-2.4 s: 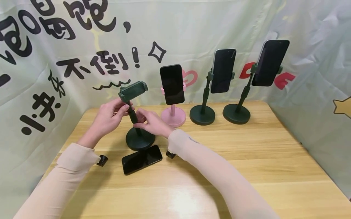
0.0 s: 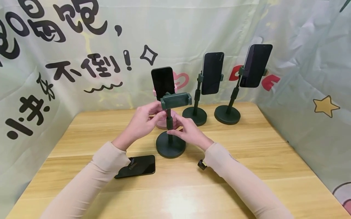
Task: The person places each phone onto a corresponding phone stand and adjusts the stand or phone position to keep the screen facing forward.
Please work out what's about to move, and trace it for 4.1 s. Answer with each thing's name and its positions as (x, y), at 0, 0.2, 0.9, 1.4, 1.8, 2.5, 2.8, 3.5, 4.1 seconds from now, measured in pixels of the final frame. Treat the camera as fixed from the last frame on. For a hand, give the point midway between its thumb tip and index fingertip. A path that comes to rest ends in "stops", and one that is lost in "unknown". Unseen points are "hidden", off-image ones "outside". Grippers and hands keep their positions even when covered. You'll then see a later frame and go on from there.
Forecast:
left hand: (169, 113) (172, 114) (174, 115) (158, 117) (145, 126) (127, 151) (125, 159) (123, 169) (122, 170)
right hand: (172, 130) (175, 130) (178, 131) (180, 134) (176, 144) (160, 150) (153, 149) (139, 152) (136, 157)

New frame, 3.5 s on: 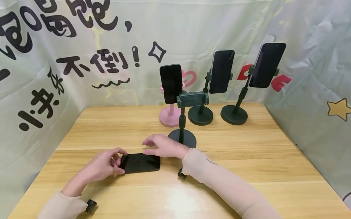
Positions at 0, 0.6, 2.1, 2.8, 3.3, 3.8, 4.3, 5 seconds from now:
black smartphone: (140, 163) (140, 163) (143, 158) (147, 155) (150, 153) (153, 150) (157, 149) (165, 138)
left hand: (129, 165) (128, 166) (131, 158) (132, 159) (136, 153) (139, 147) (143, 142) (145, 136)
right hand: (145, 149) (142, 154) (144, 156) (146, 153) (149, 150) (154, 150) (157, 148) (163, 136)

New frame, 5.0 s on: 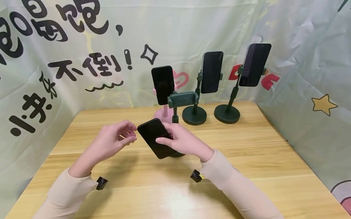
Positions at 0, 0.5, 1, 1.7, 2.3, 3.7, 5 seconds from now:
black smartphone: (157, 138) (160, 136) (166, 129) (188, 107) (203, 80) (191, 70) (190, 73)
left hand: (138, 137) (144, 131) (152, 125) (168, 111) (173, 107) stops
right hand: (156, 137) (159, 135) (167, 128) (190, 105) (205, 77) (192, 66) (191, 71)

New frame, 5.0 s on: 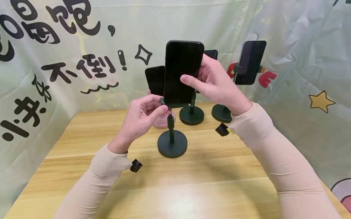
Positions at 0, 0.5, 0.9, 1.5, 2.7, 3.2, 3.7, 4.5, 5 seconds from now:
black smartphone: (182, 72) (180, 74) (180, 74) (178, 76) (177, 93) (178, 97) stops
right hand: (183, 70) (182, 67) (182, 50) (179, 53) (178, 74) (179, 80) (179, 80) (191, 78) (197, 88)

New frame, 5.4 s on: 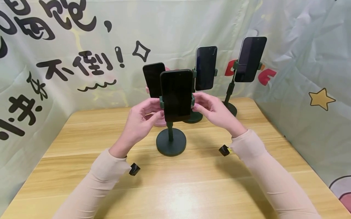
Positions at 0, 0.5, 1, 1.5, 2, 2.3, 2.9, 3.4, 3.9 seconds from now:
dark green phone stand: (169, 125) (170, 125) (169, 125) (169, 125) (167, 126) (161, 125) (147, 122) (132, 115) hidden
black smartphone: (177, 96) (177, 96) (177, 96) (177, 95) (173, 96) (163, 97) (145, 94) (126, 87) hidden
left hand: (166, 109) (165, 109) (168, 109) (170, 109) (168, 109) (161, 109) (144, 107) (127, 103) unknown
right hand: (195, 102) (184, 120) (175, 129) (174, 130) (171, 131) (164, 130) (157, 132) (161, 131) unknown

